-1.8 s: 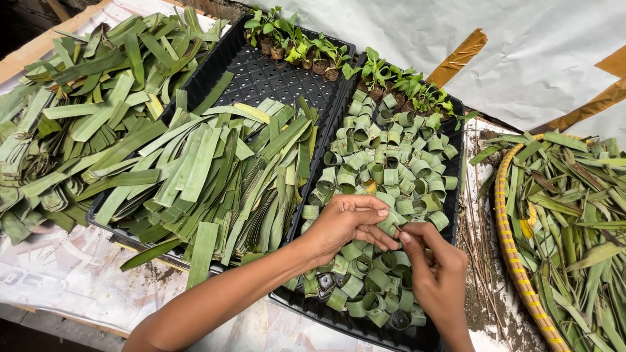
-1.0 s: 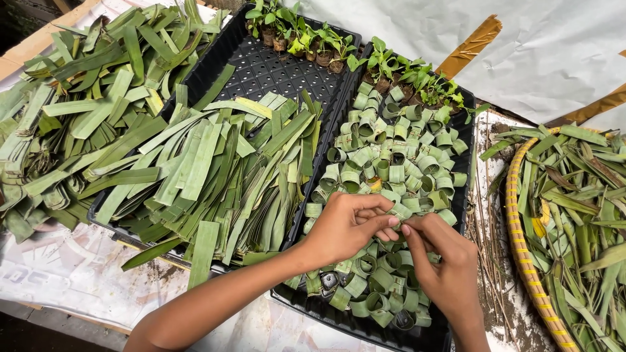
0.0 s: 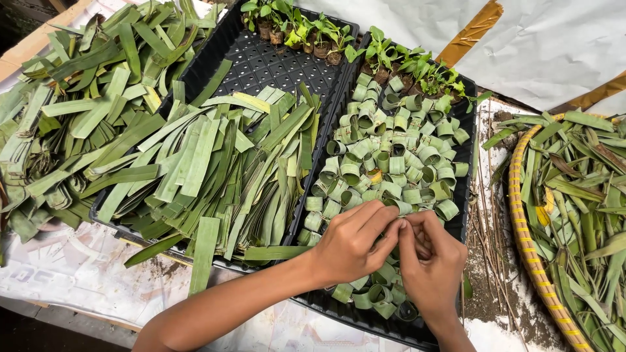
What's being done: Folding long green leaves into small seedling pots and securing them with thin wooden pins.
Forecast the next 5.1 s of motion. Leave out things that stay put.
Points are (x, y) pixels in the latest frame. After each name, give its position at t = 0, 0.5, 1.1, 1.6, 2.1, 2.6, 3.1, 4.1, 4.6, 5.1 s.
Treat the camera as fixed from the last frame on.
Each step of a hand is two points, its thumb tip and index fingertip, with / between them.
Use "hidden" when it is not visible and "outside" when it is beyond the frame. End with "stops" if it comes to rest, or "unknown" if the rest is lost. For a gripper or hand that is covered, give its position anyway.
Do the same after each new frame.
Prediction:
small rolled green leaf pot: (397, 215) (408, 203) (394, 196) hidden hidden hidden hidden hidden hidden hidden
green leaf strip for a pot: hidden hidden hidden hidden hidden hidden hidden (256, 166) (256, 166) (293, 160)
left hand: (399, 222)/(398, 217) (404, 207)/(410, 211) (381, 193)/(383, 171) (380, 195)/(389, 191) (387, 221)/(399, 219) (262, 191)/(270, 178) (244, 207)/(242, 190) (243, 208)/(247, 186) (244, 207)/(247, 186) (267, 191)/(267, 181)
right hand: (403, 223)/(399, 233) (417, 219)/(420, 210) (422, 208)/(417, 207) (431, 215)/(423, 212) (433, 226)/(431, 214) (339, 204)/(335, 190) (269, 174)/(262, 159) (271, 158)/(270, 157) (268, 159)/(266, 158) (323, 138)/(327, 140)

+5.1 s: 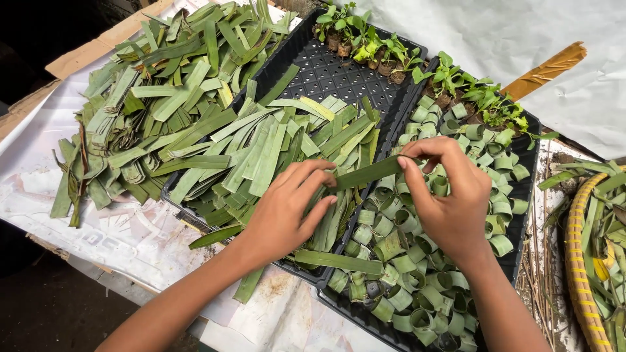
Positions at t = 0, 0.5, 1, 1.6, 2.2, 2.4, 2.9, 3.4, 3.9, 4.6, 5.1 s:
green leaf strip for a pot: (367, 173) (473, 254) (514, 254) (495, 242) (491, 234) (504, 244) (508, 248) (529, 249) (492, 226) (489, 233) (492, 228)
left hand: (333, 198)/(334, 188) (476, 247)/(478, 254) (500, 256)/(504, 262) (479, 225)/(499, 228) (486, 220)/(490, 214) (496, 240)/(498, 234) (498, 244)/(493, 241) (511, 254)/(518, 237) (485, 228)/(483, 224) (484, 234)/(483, 231) (485, 232)/(485, 229)
right hand: (403, 156)/(408, 158) (503, 251)/(501, 246) (553, 265)/(553, 252) (502, 258)/(509, 243) (479, 265)/(497, 247) (500, 259)/(523, 256) (507, 258)/(511, 259) (526, 254)/(527, 261) (492, 245)/(514, 250) (490, 249)/(493, 259) (490, 250)/(489, 259)

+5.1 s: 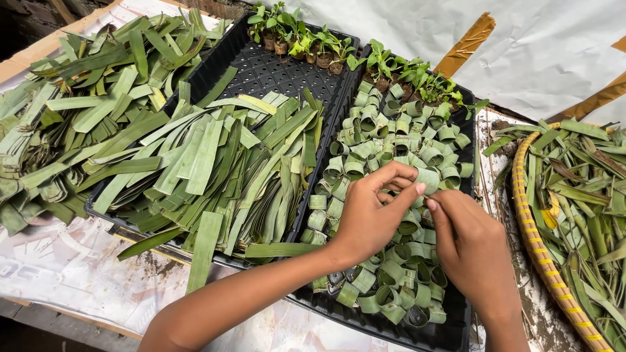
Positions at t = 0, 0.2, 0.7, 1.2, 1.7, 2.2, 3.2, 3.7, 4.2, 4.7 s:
green leaf strip for a pot: (426, 181) (428, 183) (428, 182) (438, 180) (441, 186) (440, 188) (447, 190) (443, 192) (443, 186) (429, 182)
short thin wooden pin: (426, 198) (431, 196) (431, 199) (438, 198) (439, 202) hidden hidden hidden hidden (440, 194)
left hand: (422, 187)/(422, 185) (424, 190)/(424, 187) (424, 189)/(425, 185) (429, 196)/(429, 187) (429, 200)/(431, 196) (427, 200)/(433, 199) (428, 197)/(434, 197) (428, 200)/(434, 198) (431, 192)/(440, 187) (421, 181)/(424, 183)
right hand: (432, 206)/(433, 215) (438, 202)/(436, 208) (437, 203)/(433, 212) (447, 205)/(438, 207) (448, 209)/(439, 216) (443, 204)/(435, 222) (443, 207)/(436, 224) (439, 205)/(436, 228) (451, 201)/(444, 214) (449, 202)/(445, 192)

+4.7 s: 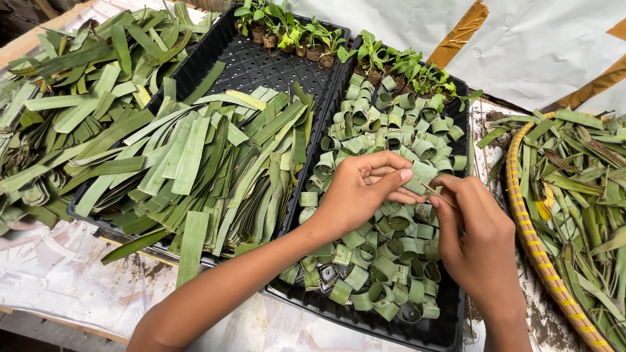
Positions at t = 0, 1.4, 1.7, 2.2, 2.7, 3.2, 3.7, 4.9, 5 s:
green leaf strip for a pot: (420, 177) (414, 186) (413, 185) (414, 189) (414, 187) (419, 180) (423, 185) (469, 230) (474, 221)
left hand: (411, 176)/(414, 179) (411, 178)/(408, 185) (408, 177)/(407, 186) (411, 179)/(409, 190) (410, 179)/(416, 190) (418, 194)/(414, 182) (425, 200)/(419, 192) (478, 256)/(469, 251) (488, 248)/(479, 241)
right hand: (439, 197)/(436, 187) (440, 195)/(430, 201) (438, 195)/(431, 202) (433, 196)/(428, 202) (433, 194)/(428, 207) (435, 196)/(428, 199) (434, 205)/(425, 211) (489, 258)/(483, 258) (504, 251)/(484, 259)

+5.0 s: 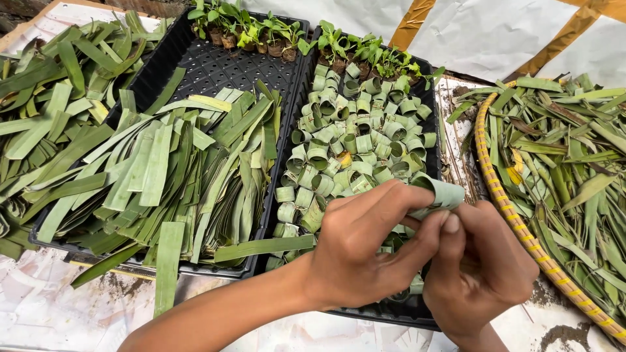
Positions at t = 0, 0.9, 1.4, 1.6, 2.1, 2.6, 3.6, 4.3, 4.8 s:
green leaf strip for a pot: (437, 194) (433, 156) (427, 163) (360, 187) stops
long thin pale wooden stick: hidden hidden hidden hidden hidden hidden hidden (467, 229) (448, 179)
left hand: (439, 216)/(430, 211) (422, 157)/(437, 158) (422, 175)/(430, 162) (369, 160)/(381, 143) (314, 183)/(326, 177) (318, 195)/(330, 191) (337, 206)/(344, 198) (348, 183)/(368, 143) (329, 182)/(334, 187)
right hand: (461, 218)/(447, 228) (479, 188)/(454, 186) (437, 169)/(436, 174) (401, 168)/(405, 172) (403, 181)/(399, 189) (430, 204)/(428, 202) (473, 228)/(470, 236) (524, 259)/(510, 254) (559, 237)/(562, 235)

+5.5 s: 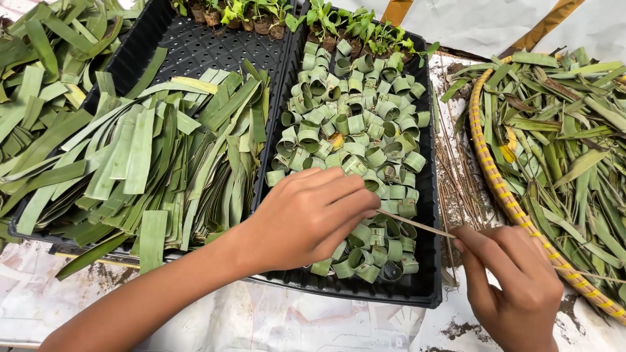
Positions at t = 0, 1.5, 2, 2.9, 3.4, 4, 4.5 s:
long thin pale wooden stick: (435, 231) hidden hidden hidden (444, 190) (453, 157) (496, 148)
long thin brown wooden stick: hidden hidden hidden (482, 192) (493, 229) (544, 204) hidden
left hand: (370, 209)/(370, 208) (420, 273)/(447, 251) (411, 270)/(436, 252) (404, 257)/(413, 262) (404, 173)/(449, 164) (405, 171)/(389, 176) (451, 164)/(451, 164)
right hand: (459, 239)/(457, 231) (486, 178)/(480, 166) (497, 239)/(488, 240) (492, 245)/(490, 251) (513, 280)/(505, 282) (545, 269)/(546, 269) (496, 232)/(498, 241)

